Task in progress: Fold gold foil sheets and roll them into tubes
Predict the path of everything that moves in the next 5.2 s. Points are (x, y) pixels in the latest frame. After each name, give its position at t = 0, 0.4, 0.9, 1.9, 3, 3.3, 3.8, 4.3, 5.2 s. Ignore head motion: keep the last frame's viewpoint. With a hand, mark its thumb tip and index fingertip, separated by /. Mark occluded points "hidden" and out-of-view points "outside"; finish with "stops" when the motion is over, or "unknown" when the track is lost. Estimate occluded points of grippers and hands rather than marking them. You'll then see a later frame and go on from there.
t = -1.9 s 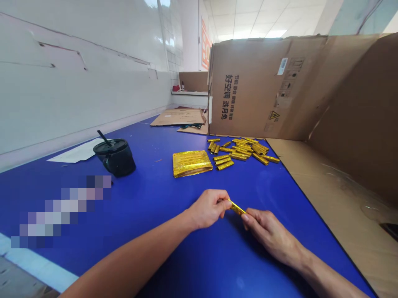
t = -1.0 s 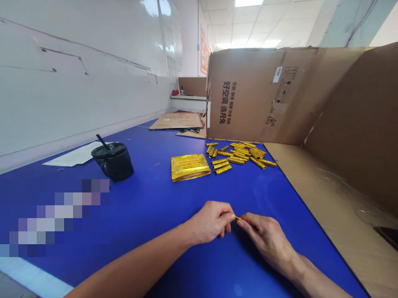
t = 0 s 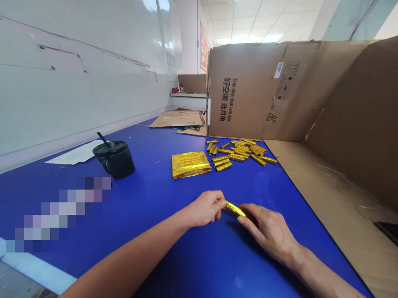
folded gold foil tube: (234, 209) (239, 215) (237, 212) (235, 210) (236, 208) (233, 209) (240, 213) (236, 203) (239, 217)
left hand: (227, 204)/(225, 210) (237, 213)/(232, 225) (234, 201)/(229, 217) (233, 201)/(228, 213) (229, 200)/(225, 208) (227, 200)/(228, 203) (238, 209)/(232, 222) (231, 196)/(226, 207) (236, 215)/(236, 225)
right hand: (241, 218)/(239, 213) (238, 218)/(243, 233) (240, 216)/(248, 230) (241, 214)/(246, 231) (245, 213)/(248, 225) (244, 213)/(241, 216) (241, 214)/(246, 230) (245, 209)/(251, 225) (239, 221)/(239, 232)

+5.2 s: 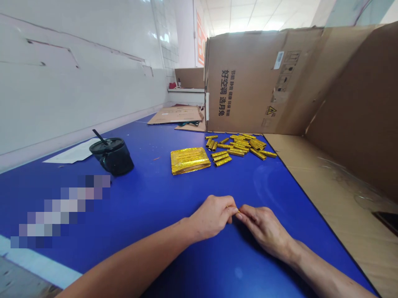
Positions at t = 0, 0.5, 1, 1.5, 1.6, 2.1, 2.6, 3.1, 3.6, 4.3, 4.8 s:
folded gold foil tube: (238, 210) (236, 199) (235, 206) (236, 201) (234, 198) (235, 201) (242, 206) (237, 204) (233, 207) (236, 204) (235, 203)
left hand: (235, 209)/(236, 218) (230, 193)/(228, 200) (236, 207)/(238, 209) (229, 192)/(227, 202) (227, 189)/(225, 200) (230, 191)/(226, 200) (233, 207)/(235, 214) (230, 201)/(229, 210) (236, 208)/(238, 211) (230, 199)/(228, 207) (229, 203)/(230, 208)
right hand: (238, 214)/(239, 225) (246, 203)/(250, 218) (238, 211)/(239, 223) (244, 204)/(253, 220) (245, 203)/(253, 219) (244, 204)/(243, 209) (240, 209)/(238, 216) (243, 206)/(250, 220) (240, 210)/(242, 223) (243, 209)/(241, 207) (241, 209)/(248, 222)

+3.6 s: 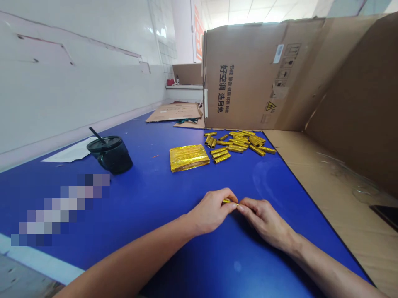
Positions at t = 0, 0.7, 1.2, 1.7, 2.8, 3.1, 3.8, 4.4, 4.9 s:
folded gold foil tube: (231, 203) (235, 200) (234, 199) (234, 192) (242, 200) (241, 204) (240, 207) (242, 215) (232, 186)
left hand: (234, 203)/(236, 206) (228, 195)/(227, 203) (228, 199)/(229, 203) (227, 185)/(226, 190) (240, 215)/(238, 206) (245, 226)/(238, 211) (243, 213)/(241, 206) (240, 210)/(239, 196) (226, 187)/(224, 186)
right hand: (238, 206)/(240, 218) (241, 204)/(240, 203) (240, 205)/(247, 218) (244, 197)/(244, 206) (250, 187)/(250, 189) (244, 194)/(240, 189) (247, 191)/(244, 187) (249, 193)/(248, 197) (255, 183)/(252, 185)

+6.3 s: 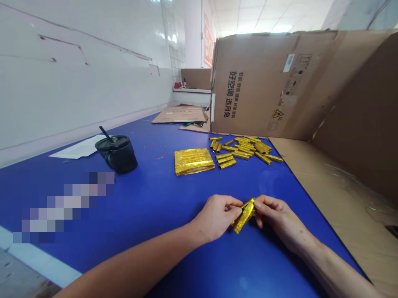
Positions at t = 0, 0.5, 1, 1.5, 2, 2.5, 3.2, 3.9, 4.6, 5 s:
folded gold foil tube: (244, 215) (245, 219) (249, 219) (251, 220) (251, 218) (251, 218) (252, 218) (251, 215) (249, 207) (248, 206)
left hand: (241, 211)/(247, 209) (240, 210)/(251, 212) (244, 220)/(251, 213) (241, 227)/(256, 226) (240, 230)/(258, 227) (243, 232)/(258, 227) (244, 232)/(260, 218) (251, 232)/(262, 221) (240, 206)/(246, 203) (241, 206)/(242, 200)
right hand: (254, 203)/(254, 213) (252, 203)/(254, 213) (252, 203)/(254, 212) (254, 203)/(256, 212) (254, 203)/(256, 210) (250, 200)/(252, 208) (252, 201)/(251, 201) (254, 199)/(251, 200) (255, 202)/(252, 197) (254, 204)/(254, 200)

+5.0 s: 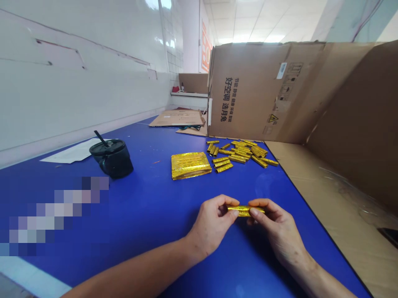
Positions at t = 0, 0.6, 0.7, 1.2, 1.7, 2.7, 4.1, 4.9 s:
folded gold foil tube: (244, 211) (240, 215) (238, 212) (236, 209) (242, 206) (237, 206) (232, 210) (232, 211)
left hand: (237, 211)/(238, 205) (241, 210)/(241, 208) (238, 207)/(239, 208) (232, 199)/(232, 203) (233, 199)/(232, 198) (238, 210)/(234, 195) (237, 209)/(235, 206) (235, 201)/(231, 204)
right hand: (250, 209)/(250, 205) (247, 214)/(239, 205) (248, 213)/(240, 204) (249, 210)/(242, 204) (249, 212)/(248, 199) (250, 209)/(245, 205) (243, 214)/(236, 209) (246, 212)/(238, 208)

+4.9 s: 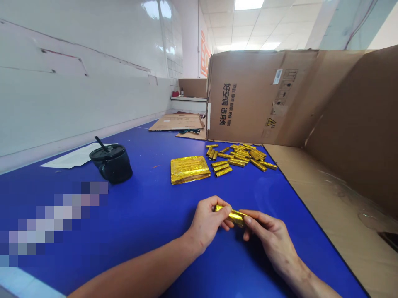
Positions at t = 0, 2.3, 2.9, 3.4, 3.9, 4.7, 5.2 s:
folded gold foil tube: (231, 216) (252, 164) stops
gold foil sheet with paper backing: (190, 167) (190, 167) (187, 170) (184, 171) (255, 232) (239, 230) (242, 220)
right hand: (244, 217)/(237, 212) (248, 175)/(247, 176) (197, 176)/(193, 178) (199, 176)/(195, 180) (262, 199)/(263, 207) (276, 257)/(246, 233) (253, 213)/(259, 224)

